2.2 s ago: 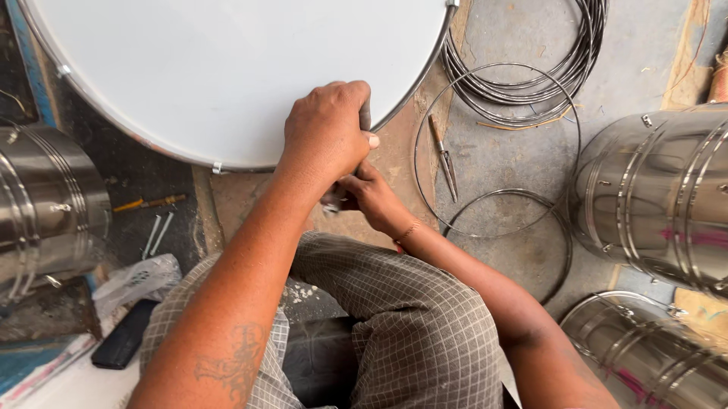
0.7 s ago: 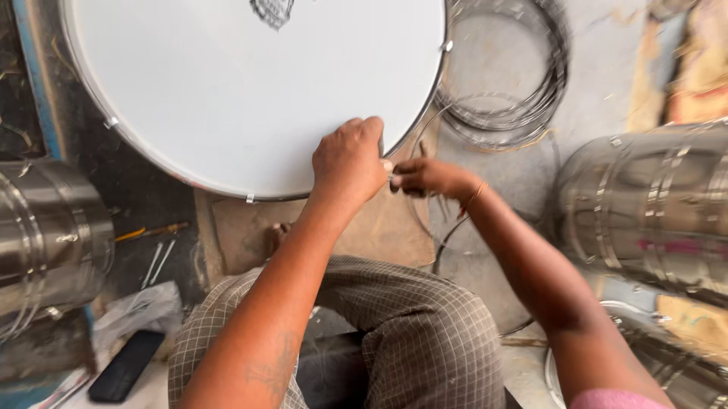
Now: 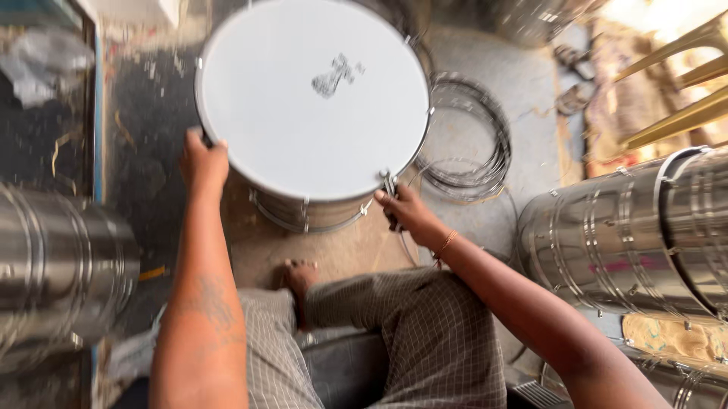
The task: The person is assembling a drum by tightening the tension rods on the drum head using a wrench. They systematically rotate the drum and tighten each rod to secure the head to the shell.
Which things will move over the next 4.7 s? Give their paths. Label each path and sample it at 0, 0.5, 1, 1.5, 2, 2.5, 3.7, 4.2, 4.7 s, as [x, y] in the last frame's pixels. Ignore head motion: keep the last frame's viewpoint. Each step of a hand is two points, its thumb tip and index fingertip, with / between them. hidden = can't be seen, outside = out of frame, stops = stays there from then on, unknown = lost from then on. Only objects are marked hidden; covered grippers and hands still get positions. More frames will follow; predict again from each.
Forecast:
steel drum with white head: [313, 105] [320, 106] [307, 117] [312, 118] [312, 121] [310, 122] [311, 130] stops
small steel wrench: [390, 193] [427, 144] [388, 248] [370, 249] [396, 223] [373, 251] hidden [394, 214] [395, 218]
left hand: [223, 143]/[205, 132] [282, 187]/[265, 184] [391, 195]/[380, 184] stops
right hand: [379, 193]/[389, 203] [417, 145]/[421, 158] [388, 248]/[388, 253] [369, 234]/[360, 237] [397, 226]/[396, 233] [371, 236]/[364, 237] [357, 240]/[354, 236] [387, 214]/[389, 219] [358, 238]/[352, 238]

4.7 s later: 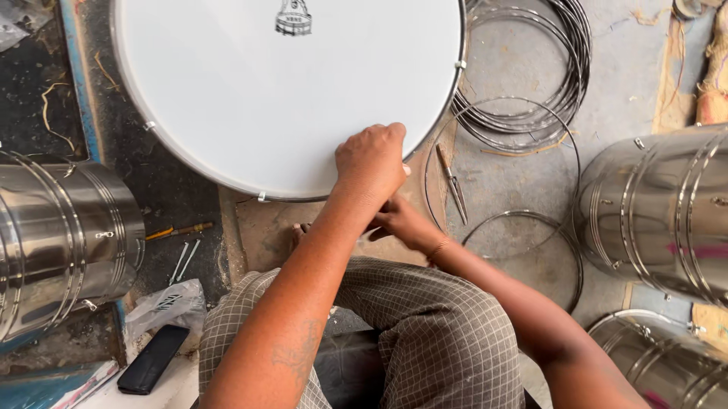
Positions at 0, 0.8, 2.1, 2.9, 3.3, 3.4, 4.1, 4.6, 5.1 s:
steel drum with white head: [289, 68] [282, 77] [273, 83] [271, 79] [276, 77] [277, 78] [278, 84] stops
small steel wrench: [416, 179] [418, 187] hidden [392, 217] [374, 237] [370, 240] [409, 204] [371, 235] [414, 189]
left hand: [405, 168]/[392, 151] [403, 168]/[392, 148] [392, 157]/[394, 148] [403, 160]/[395, 144] [400, 160]/[394, 148] [400, 160]/[395, 147] [396, 160]/[393, 146] [393, 159]/[393, 148] [397, 164]/[391, 149]
right hand: [366, 208]/[360, 205] [417, 194]/[415, 188] [366, 212]/[364, 211] [389, 219]/[386, 211] [379, 207]/[372, 205] [375, 210]/[368, 210] [411, 211]/[407, 213] [368, 212]/[360, 212] [403, 183]/[399, 189]

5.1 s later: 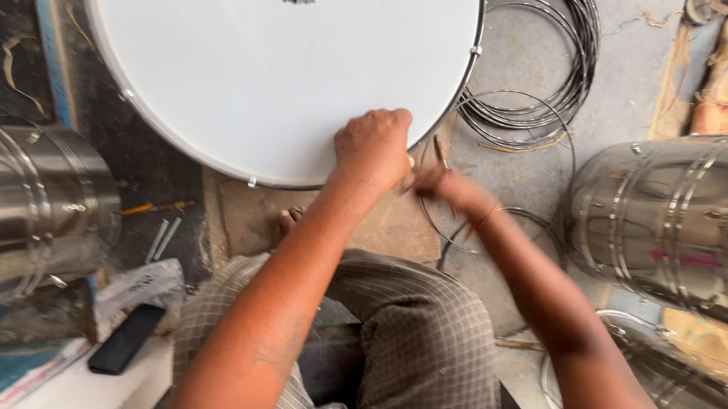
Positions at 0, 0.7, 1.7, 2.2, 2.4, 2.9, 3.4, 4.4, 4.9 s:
steel drum with white head: [284, 59] [290, 60] [292, 53] [274, 41] [274, 41] [313, 26] [274, 30] [283, 30] [282, 40]
small steel wrench: [412, 182] hidden hidden [433, 206] [458, 194] [431, 147] [489, 105] [359, 226] [390, 203]
left hand: [400, 156]/[394, 139] [404, 159]/[396, 141] [406, 159]/[396, 140] [369, 108]/[362, 104] [184, 39]/[129, 9] [209, 78]/[177, 63] [299, 175]/[218, 128] [393, 177]/[375, 165] [393, 177]/[376, 166]
right hand: [401, 175]/[395, 180] [360, 192]/[349, 190] [367, 196]/[359, 201] [425, 213]/[439, 222] [440, 207]/[446, 214] [404, 155]/[421, 162] [468, 102]/[473, 125] [358, 208]/[350, 207] [394, 215]/[392, 217]

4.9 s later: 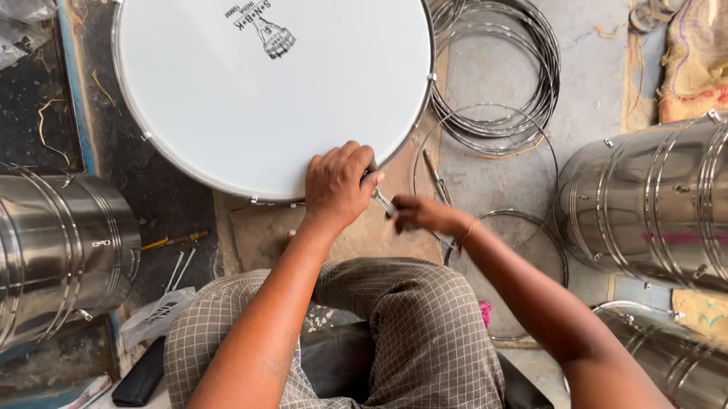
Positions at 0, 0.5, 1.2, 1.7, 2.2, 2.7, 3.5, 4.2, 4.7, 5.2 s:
small steel wrench: [387, 204] [387, 201] [389, 197] [348, 238] [387, 199] [352, 230] [364, 224] [374, 219] [353, 231] [463, 186]
right hand: [391, 215]/[390, 217] [347, 202]/[336, 201] [392, 206]/[391, 210] [355, 215]/[348, 208] [393, 210]/[393, 213] [358, 210]/[350, 208] [341, 209]/[335, 202] [374, 226]/[369, 224] [361, 209]/[349, 210] [462, 185]/[458, 191]

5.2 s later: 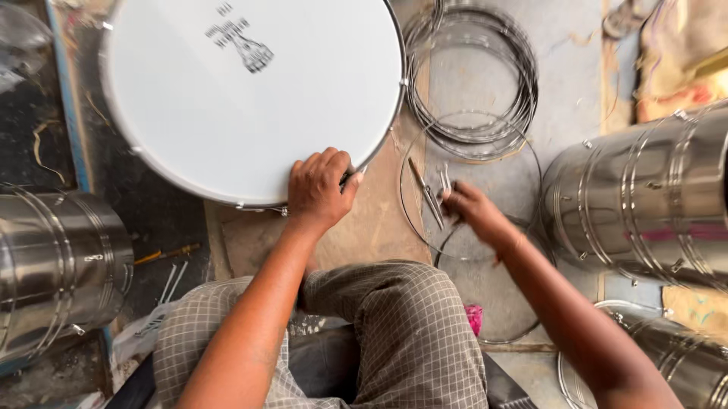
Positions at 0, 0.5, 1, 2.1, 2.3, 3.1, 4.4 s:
steel drum with white head: [254, 80] [263, 63] [288, 50] [259, 73] [264, 80] stops
small steel wrench: [446, 190] [347, 182] [431, 112] [327, 203] [310, 218] [345, 245] hidden
left hand: [360, 173]/[342, 169] [177, 125]/[159, 122] [261, 162]/[246, 157] [371, 176]/[350, 161] stops
right hand: [445, 189]/[442, 195] [334, 187]/[340, 191] [413, 113]/[422, 113] [341, 218]/[333, 217] [336, 216]/[332, 207] [343, 229]/[338, 226] [340, 219]/[336, 219]

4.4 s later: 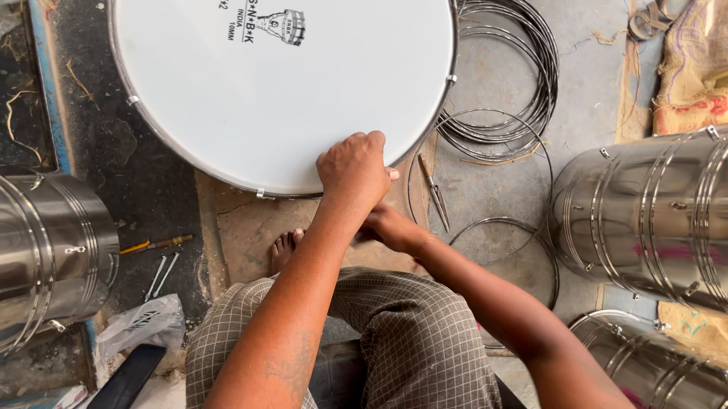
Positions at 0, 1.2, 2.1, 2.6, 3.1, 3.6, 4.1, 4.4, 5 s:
steel drum with white head: [283, 68] [285, 65] [285, 70] [285, 78] [283, 60] [301, 44] [309, 59] [272, 56] [284, 64]
small steel wrench: hidden [408, 189] [406, 191] [412, 193] [418, 195] [411, 172] [490, 114] [413, 217] hidden
left hand: [398, 175]/[374, 160] [399, 173]/[375, 157] [398, 169]/[376, 151] [400, 177]/[373, 165] [394, 155]/[376, 146] [190, 103]/[157, 85] [291, 207]/[260, 184] [386, 169]/[364, 158] [390, 184]/[380, 160]
right hand: [356, 219]/[349, 217] [415, 195]/[409, 189] [408, 190]/[405, 195] [347, 207]/[342, 203] [418, 208]/[422, 214] [389, 171]/[391, 170] [463, 114]/[464, 117] [411, 209]/[406, 216] [338, 232]/[333, 219]

